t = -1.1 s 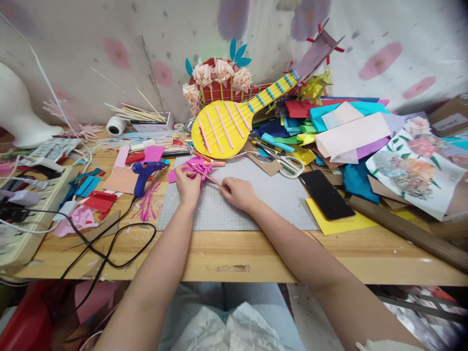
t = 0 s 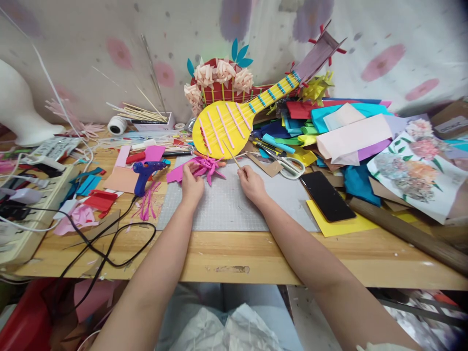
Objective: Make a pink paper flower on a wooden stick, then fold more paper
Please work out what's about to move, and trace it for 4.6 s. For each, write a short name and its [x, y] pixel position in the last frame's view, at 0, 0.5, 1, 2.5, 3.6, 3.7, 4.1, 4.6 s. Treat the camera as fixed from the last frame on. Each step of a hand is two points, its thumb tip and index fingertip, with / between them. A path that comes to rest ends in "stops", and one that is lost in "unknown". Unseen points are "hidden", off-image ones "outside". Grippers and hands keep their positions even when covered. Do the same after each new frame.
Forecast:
pink paper flower: [208, 168] [210, 167] [218, 170] [221, 173] [220, 173] stops
thin wooden stick: [235, 160] [218, 164] [229, 160] [221, 168] [223, 168] [223, 168] [223, 173] [223, 174]
left hand: [199, 178]/[196, 164] [205, 173]/[202, 165] [209, 180]/[208, 166] [219, 180]/[216, 165] [218, 180]/[219, 165] [218, 180]/[218, 164] [215, 180]/[217, 168] [213, 179]/[215, 167]
right hand: [239, 171]/[238, 174] [220, 180]/[222, 172] [232, 175]/[231, 174] [225, 181]/[221, 173] [230, 179]/[226, 178] [230, 179]/[226, 178] [226, 182]/[225, 176] [226, 181]/[224, 176]

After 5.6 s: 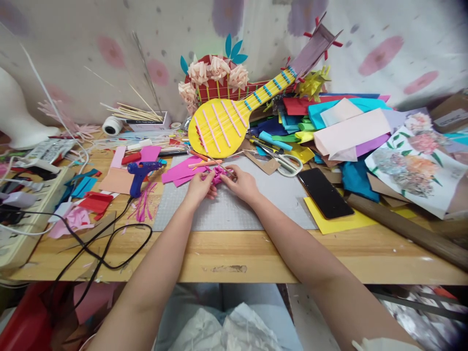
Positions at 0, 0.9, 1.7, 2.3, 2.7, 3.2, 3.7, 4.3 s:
pink paper flower: [217, 174] [216, 167] [219, 165] [203, 161] [211, 163] stops
thin wooden stick: [222, 172] [217, 169] [222, 168] [210, 176] [215, 173] [217, 176] [217, 176] [213, 178]
left hand: [215, 170]/[213, 177] [218, 179]/[218, 173] [214, 174]/[207, 172] [206, 172]/[200, 171] [204, 174]/[202, 172] stops
right hand: [221, 177]/[224, 170] [229, 177]/[223, 172] [226, 175]/[226, 173] [215, 183]/[218, 186] [221, 179]/[222, 178] [223, 179]/[225, 181] [222, 181]/[224, 182] [219, 183]/[221, 185]

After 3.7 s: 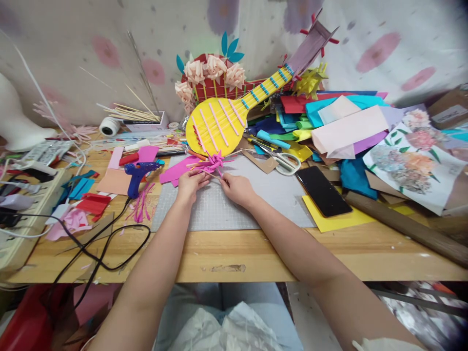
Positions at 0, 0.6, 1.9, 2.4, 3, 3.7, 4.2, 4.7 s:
left hand: [206, 174]/[201, 171] [205, 173]/[202, 171] [202, 171]/[194, 170] [201, 165]/[194, 170] [205, 174]/[198, 163] stops

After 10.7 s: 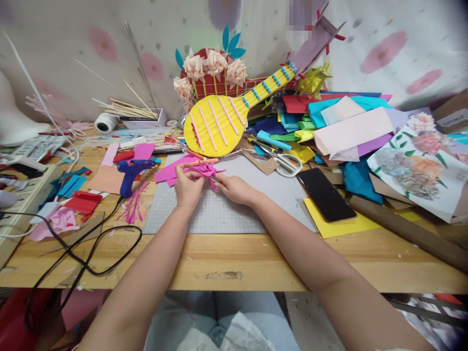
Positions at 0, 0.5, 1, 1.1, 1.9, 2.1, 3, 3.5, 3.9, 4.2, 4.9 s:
pink paper flower: [208, 172] [204, 169] [202, 168] [201, 168] [200, 166] [197, 165] [211, 172] [218, 167] [219, 165] [216, 166] [213, 169]
thin wooden stick: [212, 180] [212, 178] [210, 177] [209, 177] [211, 178] [208, 176] [222, 168] [223, 159] [224, 161] [224, 164] [222, 170]
left hand: [206, 175]/[191, 166] [203, 175]/[189, 166] [200, 173]/[187, 165] [199, 173]/[186, 164] [199, 171]/[186, 163] [196, 170]/[183, 163] [208, 175]/[197, 165] [211, 170]/[205, 170] [212, 171]/[207, 171] [213, 171]/[208, 171] [215, 176]/[205, 171]
right hand: [215, 184]/[214, 185] [212, 183]/[216, 182] [215, 182]/[216, 183] [215, 182]/[216, 183] [215, 184]/[218, 182] [216, 183]/[219, 182] [221, 176]/[223, 170] [230, 172]/[229, 171] [229, 172]/[228, 169] [228, 173]/[227, 173] [222, 175]/[223, 165]

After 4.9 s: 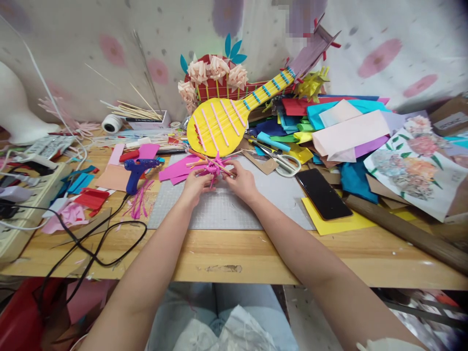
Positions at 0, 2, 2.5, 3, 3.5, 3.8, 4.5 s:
thin wooden stick: [224, 170] hidden [235, 155] [235, 155] [229, 155] [230, 156] [237, 164]
left hand: [217, 175]/[207, 170] [219, 176]/[208, 166] [212, 172]/[198, 170] [212, 171]/[198, 170] [212, 173]/[195, 169] [211, 172]/[195, 170] [218, 168]/[217, 171]

